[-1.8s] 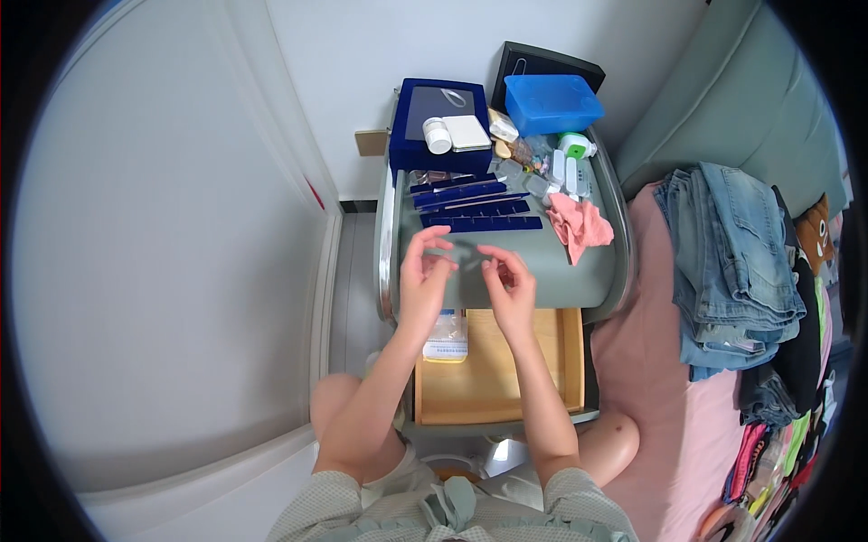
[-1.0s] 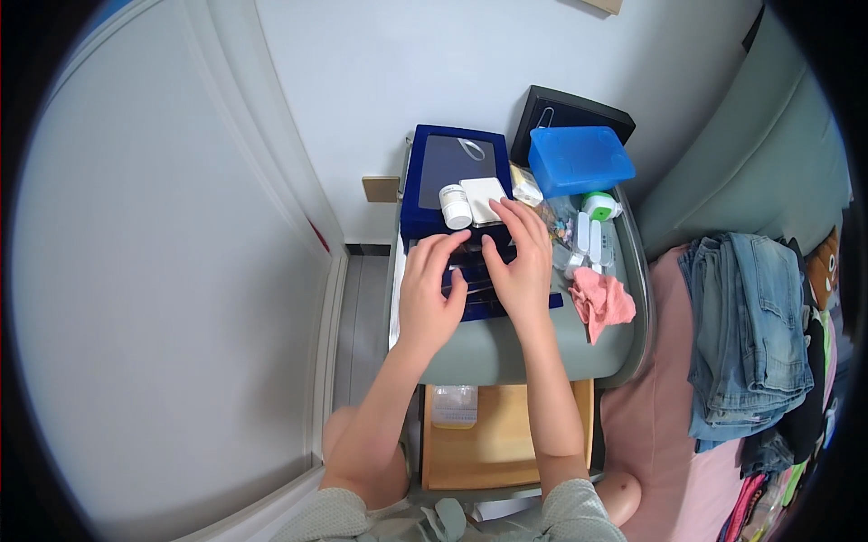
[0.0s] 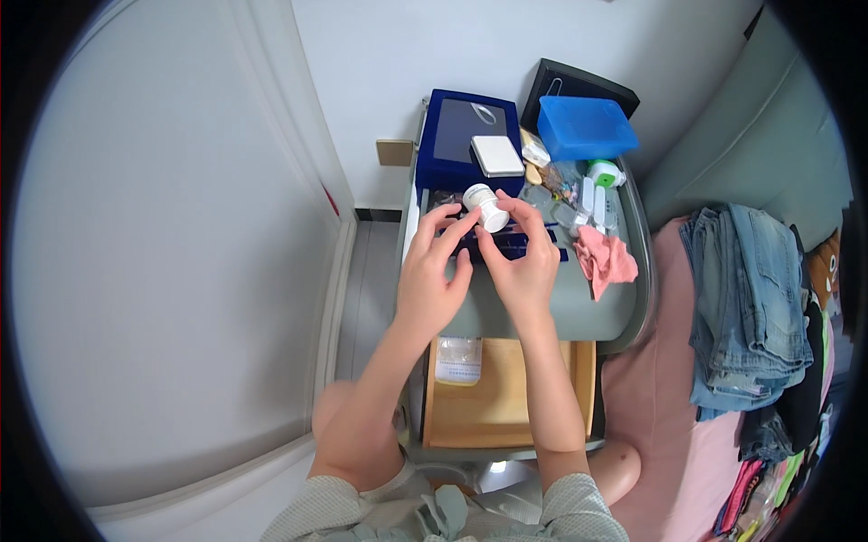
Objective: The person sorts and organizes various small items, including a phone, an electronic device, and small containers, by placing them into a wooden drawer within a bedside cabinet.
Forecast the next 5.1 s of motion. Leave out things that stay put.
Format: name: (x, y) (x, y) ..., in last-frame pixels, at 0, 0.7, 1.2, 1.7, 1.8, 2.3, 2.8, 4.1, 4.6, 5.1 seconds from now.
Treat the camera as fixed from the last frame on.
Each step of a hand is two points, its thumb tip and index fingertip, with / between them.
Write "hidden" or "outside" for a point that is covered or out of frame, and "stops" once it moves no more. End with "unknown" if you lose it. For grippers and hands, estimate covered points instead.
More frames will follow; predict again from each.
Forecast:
small white bottle: (486, 207) (490, 353) (462, 366) (448, 359) (449, 355) (446, 355) (445, 360) stops
left hand: (463, 253)/(475, 210) (482, 403)/(481, 345) (472, 419)/(456, 385) (460, 402)/(447, 375) (459, 398)/(446, 370) (455, 399)/(444, 370) (459, 404)/(451, 378) (464, 402)/(457, 376) (479, 320)/(488, 308) (475, 233)/(483, 197)
right hand: (483, 230)/(504, 198) (488, 359)/(506, 335) (461, 371)/(467, 351) (448, 367)/(450, 347) (449, 364)/(452, 343) (448, 365)/(452, 344) (456, 371)/(461, 347) (473, 362)/(471, 346) (501, 305)/(497, 287) (509, 224)/(518, 192)

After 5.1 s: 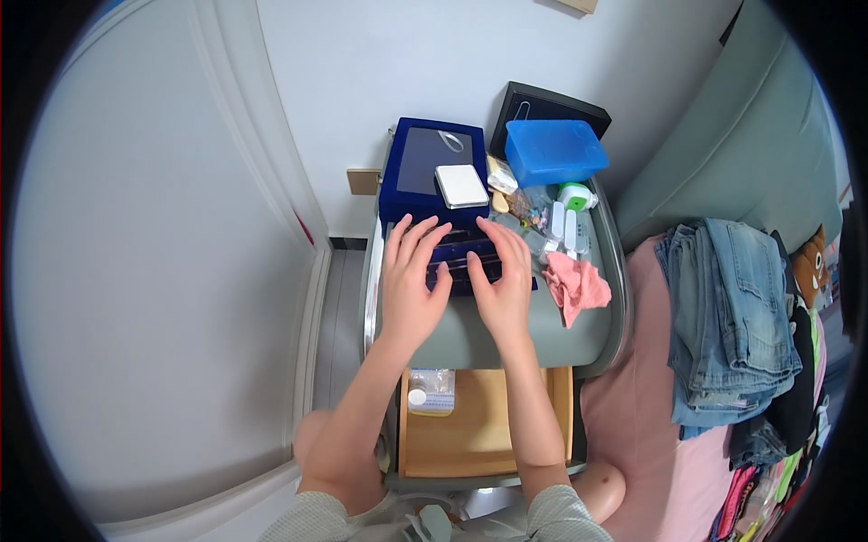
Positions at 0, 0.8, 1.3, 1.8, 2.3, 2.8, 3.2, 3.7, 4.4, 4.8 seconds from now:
white Sup handheld game console: (461, 186) (460, 188) (477, 239) (480, 349) (462, 409) (436, 440) (426, 439) (424, 441) (428, 439) (422, 445)
left hand: (440, 266)/(447, 230) (455, 261)/(458, 216) (478, 305)/(462, 243) (475, 374)/(463, 336) (459, 404)/(460, 393) (432, 425)/(432, 411) (448, 465)/(420, 463) (443, 461)/(419, 456) (436, 457)/(414, 450) (440, 425)/(430, 419)
right hand: (476, 256)/(484, 222) (468, 229)/(482, 195) (492, 257)/(503, 246) (497, 362)/(496, 353) (482, 412)/(479, 394) (451, 430)/(450, 415) (438, 430)/(439, 416) (436, 436)/(440, 423) (436, 435)/(436, 423) (449, 418)/(447, 411)

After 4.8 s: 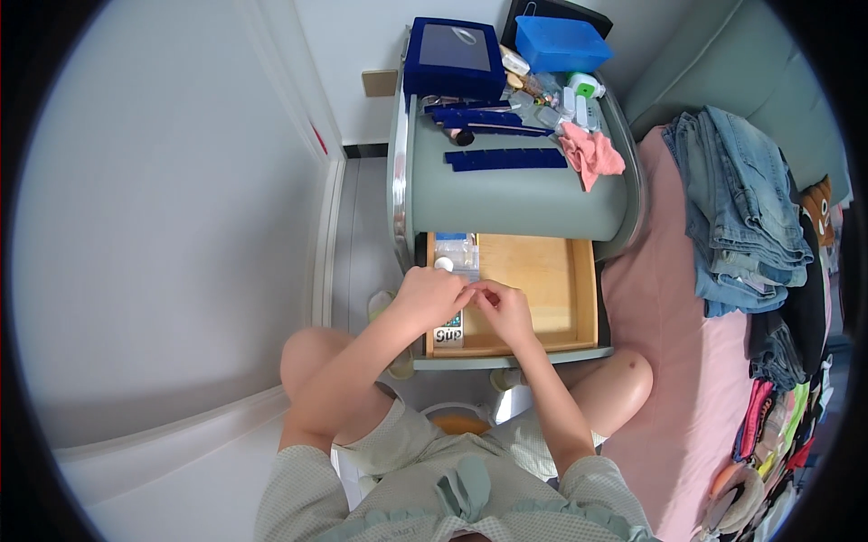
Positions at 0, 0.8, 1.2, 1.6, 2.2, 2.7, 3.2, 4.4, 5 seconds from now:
left hand: (468, 296)/(457, 293) (433, 281)/(436, 265) (431, 284)/(433, 266) (432, 289)/(434, 259) (451, 268)/(455, 240) (494, 203)/(502, 197) (481, 163)/(492, 152) (453, 149)/(435, 106) (456, 156)/(437, 105)
right hand: (475, 295)/(473, 288) (452, 272)/(462, 258) (443, 269)/(457, 257) (445, 285)/(455, 259) (457, 283)/(464, 264) (496, 230)/(493, 220) (526, 182)/(523, 172) (524, 130)/(527, 111) (528, 142)/(533, 130)

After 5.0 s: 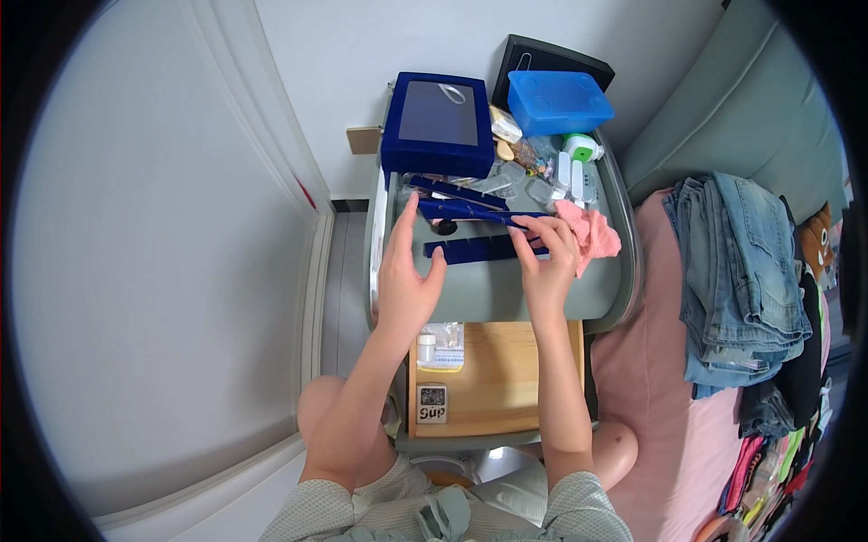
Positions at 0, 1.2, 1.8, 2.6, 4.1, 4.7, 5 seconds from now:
blue velvet divider strip: (468, 211) (440, 376) (424, 369) hidden hidden hidden hidden
left hand: (436, 251)/(415, 196) (428, 357)/(445, 345) (429, 406)/(430, 380) (418, 408)/(420, 381) (426, 382)/(423, 352) (432, 352)/(431, 347) (428, 294)/(430, 279)
right hand: (515, 231)/(521, 218) (440, 406)/(447, 392) (425, 407)/(432, 394) (424, 413)/(425, 402) (430, 349)/(440, 327) (457, 357)/(455, 337) (480, 310)/(476, 295)

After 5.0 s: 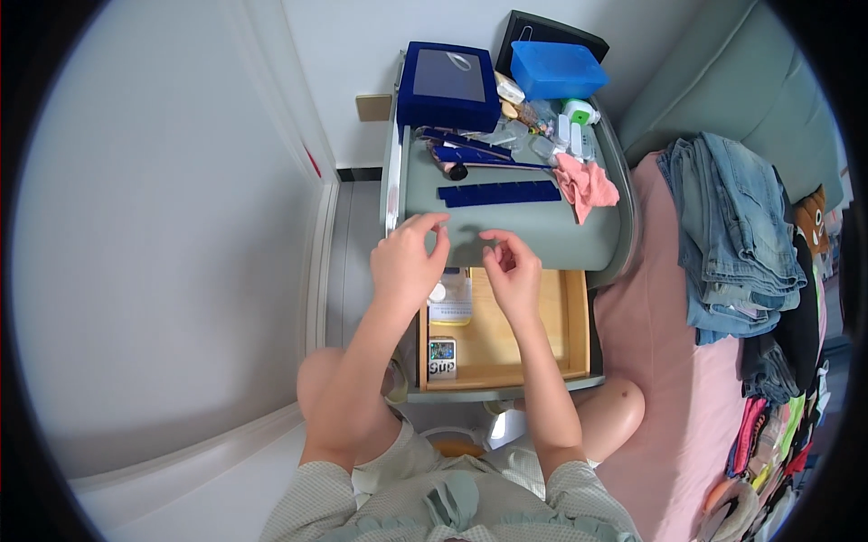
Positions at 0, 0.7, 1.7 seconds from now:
blue velvet divider strip: (468, 141) (468, 141) (475, 200)
left hand: (442, 232)/(443, 219) (452, 190)/(440, 152) (461, 204)/(439, 167)
right hand: (489, 252)/(486, 237) (510, 158)/(514, 148) (503, 244)/(509, 233)

